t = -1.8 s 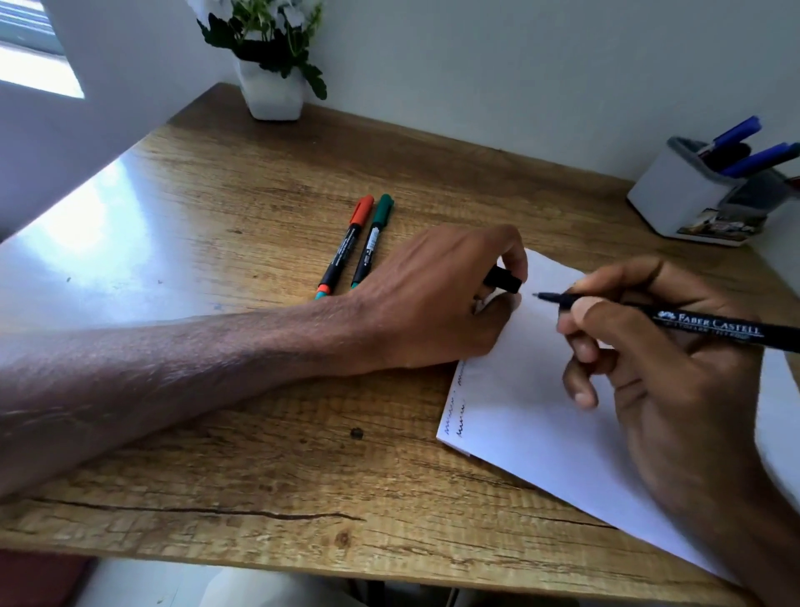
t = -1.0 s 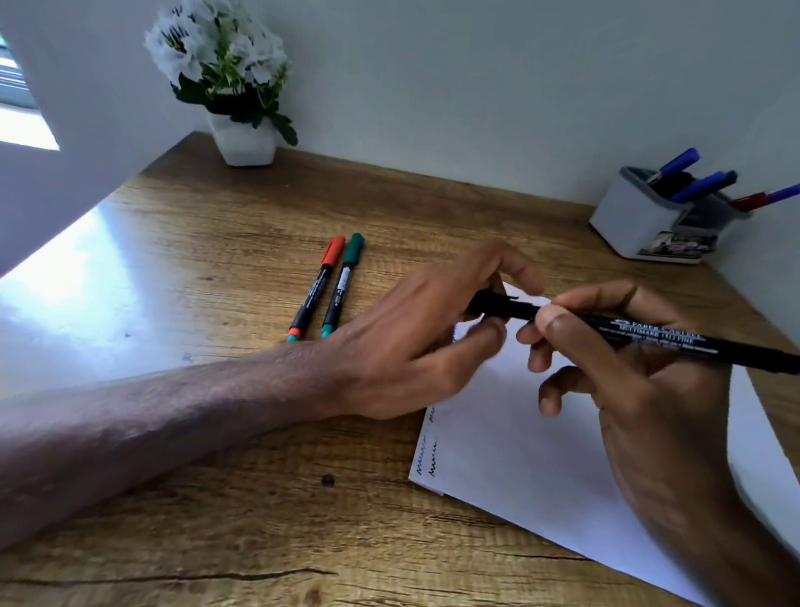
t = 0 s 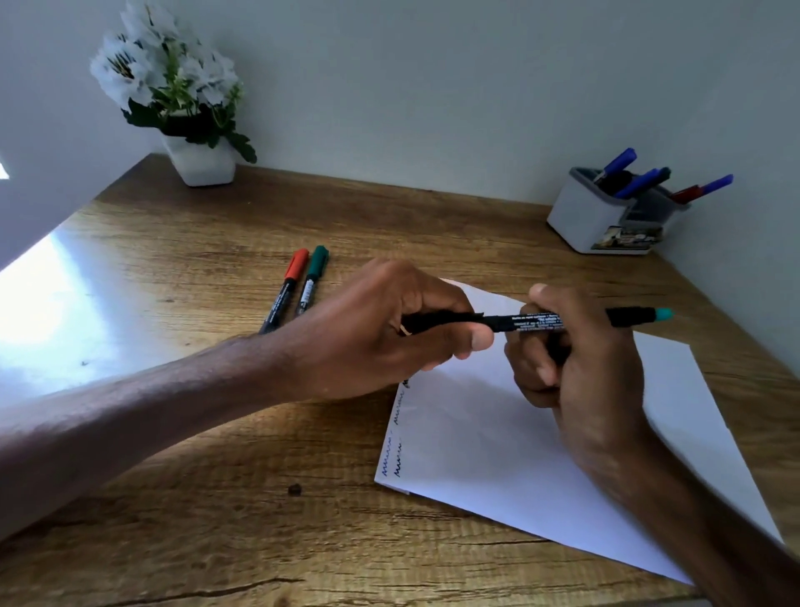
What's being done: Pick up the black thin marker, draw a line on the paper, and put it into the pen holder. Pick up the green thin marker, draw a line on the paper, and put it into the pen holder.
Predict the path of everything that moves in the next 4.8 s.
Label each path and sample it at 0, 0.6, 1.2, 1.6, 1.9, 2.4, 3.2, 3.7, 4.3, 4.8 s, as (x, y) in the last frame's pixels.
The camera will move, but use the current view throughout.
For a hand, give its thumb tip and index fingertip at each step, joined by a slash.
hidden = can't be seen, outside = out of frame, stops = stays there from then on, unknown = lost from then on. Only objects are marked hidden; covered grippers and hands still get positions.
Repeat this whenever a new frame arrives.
black thin marker: (538, 322) (517, 264) (676, 209) (781, 125) (739, 163) (684, 191) stops
green thin marker: (309, 287) (309, 287) (309, 287) (309, 287) (309, 287) (309, 287) (309, 287) (309, 287) (309, 287) (373, 262)
black marker cap: (435, 322) (441, 207) (724, 149) outside (787, 137) (750, 158) (702, 185) stops
left hand: (485, 331)/(465, 352) (464, 234)/(464, 239) (579, 327)/(574, 289) (571, 336)/(574, 309) (570, 339)/(573, 309) (568, 338)/(571, 309) (571, 337)/(567, 305) (411, 255)/(412, 254) (308, 192)/(308, 226) (330, 243)/(369, 222)
right hand: (538, 283)/(555, 374) (557, 266)/(548, 259) (669, 206)/(727, 136) outside (780, 134)/(790, 120) (716, 176)/(694, 171) (588, 186)/(579, 195) (493, 257)/(494, 273) (325, 298)/(285, 287) (371, 273)/(351, 255)

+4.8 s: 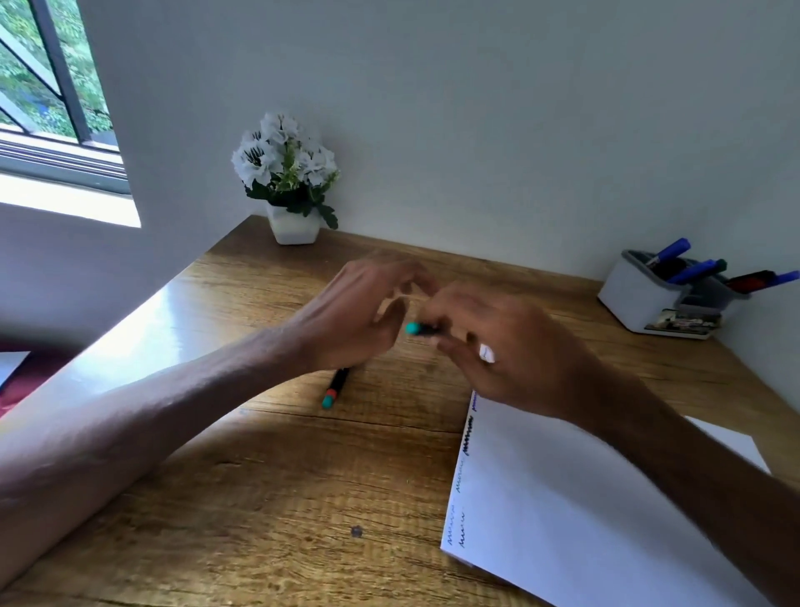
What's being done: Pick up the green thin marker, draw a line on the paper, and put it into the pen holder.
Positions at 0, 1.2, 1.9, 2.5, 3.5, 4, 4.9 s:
green thin marker: (438, 328) (491, 353) (547, 310) (534, 384) (585, 463) (593, 484) (592, 475)
green marker cap: hidden (459, 343) (439, 316) (461, 348) (454, 390) stops
left hand: (398, 306)/(434, 291) (471, 340)/(463, 333) (438, 327)/(444, 328) (469, 357)/(460, 379) (482, 452)/(491, 406) (482, 447)/(490, 404) (481, 445)/(492, 401)
right hand: (434, 336)/(419, 319) (470, 351)/(449, 335) (549, 305)/(511, 275) (533, 377)/(529, 363) (487, 496)/(484, 503) (487, 510)/(479, 516) (481, 504)/(477, 509)

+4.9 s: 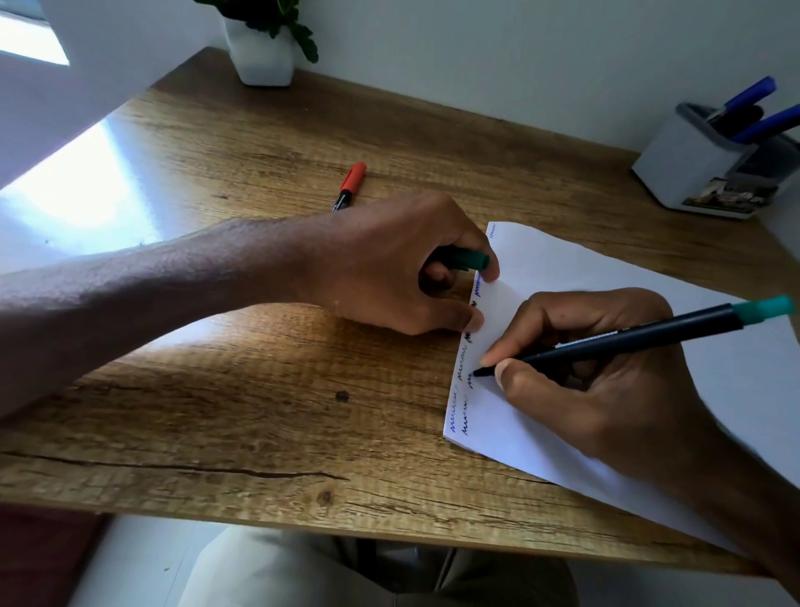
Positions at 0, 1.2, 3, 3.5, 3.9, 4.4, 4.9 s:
green thin marker: (631, 338) (629, 320) (634, 271) (616, 269) (610, 271) (595, 189) (765, 142)
green marker cap: (462, 258) (463, 260) (500, 246) (510, 249) (514, 252) (503, 165) (742, 40)
left hand: (489, 314)/(504, 270) (489, 317)/(502, 272) (534, 263)/(540, 274) (536, 249)/(534, 267) (524, 261)/(531, 268) (522, 194)/(522, 176) (706, 117)/(663, 128)
right hand: (486, 372)/(481, 376) (491, 345)/(487, 355) (566, 263)/(545, 249) unknown

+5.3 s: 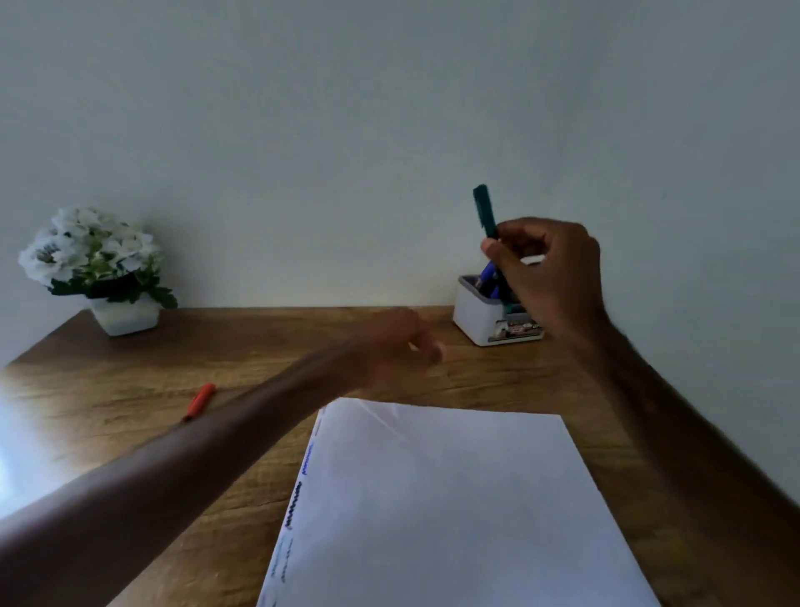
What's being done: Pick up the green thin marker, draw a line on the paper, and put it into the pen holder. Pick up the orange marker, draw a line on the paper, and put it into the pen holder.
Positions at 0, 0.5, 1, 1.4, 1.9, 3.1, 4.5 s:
green thin marker: (496, 248) (559, 255) (543, 274) (543, 278) (540, 278) stops
orange marker: (190, 415) (190, 415) (190, 415) (190, 415) (190, 415) (190, 415) (323, 397)
green marker cap: (484, 208) (578, 229) (562, 256) (561, 264) (546, 273) stops
orange marker cap: (200, 400) (200, 400) (200, 400) (200, 400) (200, 400) (200, 400) (284, 396)
left hand: (441, 347)/(432, 354) (455, 375)/(438, 379) (459, 372)/(443, 373) (457, 374)/(442, 373) (458, 374)/(444, 372) (376, 358)/(383, 358) (301, 409)/(299, 397)
right hand: (487, 240)/(491, 232) (563, 252)/(575, 237) (548, 272)/(554, 261) (549, 277)/(555, 268) (555, 278)/(562, 261) (405, 308)/(402, 304) (301, 402)/(290, 403)

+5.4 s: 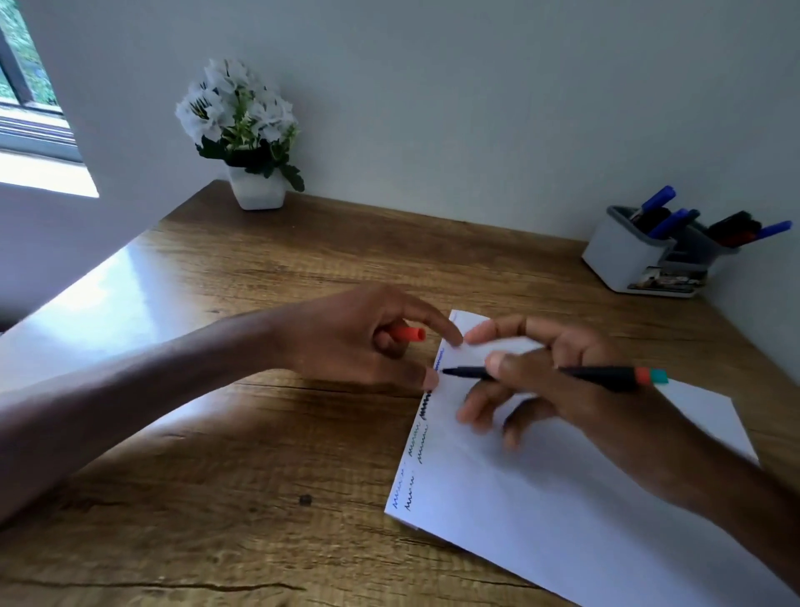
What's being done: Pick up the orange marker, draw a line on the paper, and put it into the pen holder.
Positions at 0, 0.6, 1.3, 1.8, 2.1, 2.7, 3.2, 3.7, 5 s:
orange marker: (556, 374) (529, 373) (526, 372) (525, 366) (524, 358) (556, 359) (534, 351) (569, 328) (785, 187)
orange marker cap: (408, 334) (403, 344) (403, 343) (403, 343) (403, 344) (418, 351) (431, 347) (476, 333) outside
left hand: (437, 377)/(464, 338) (441, 390)/(464, 352) (432, 381)/(463, 350) (435, 383)/(467, 349) (436, 383)/(467, 352) (452, 376)/(475, 353) (458, 373)/(477, 320) (475, 340)/(522, 305) (623, 272)/(644, 256)
right hand: (497, 359)/(466, 358) (453, 410)/(447, 414) (448, 405)/(443, 410) (451, 390)/(449, 395) (453, 380)/(451, 388) (501, 349)/(463, 336) (469, 345)/(472, 337) (512, 335)/(509, 329) (787, 170)/(793, 143)

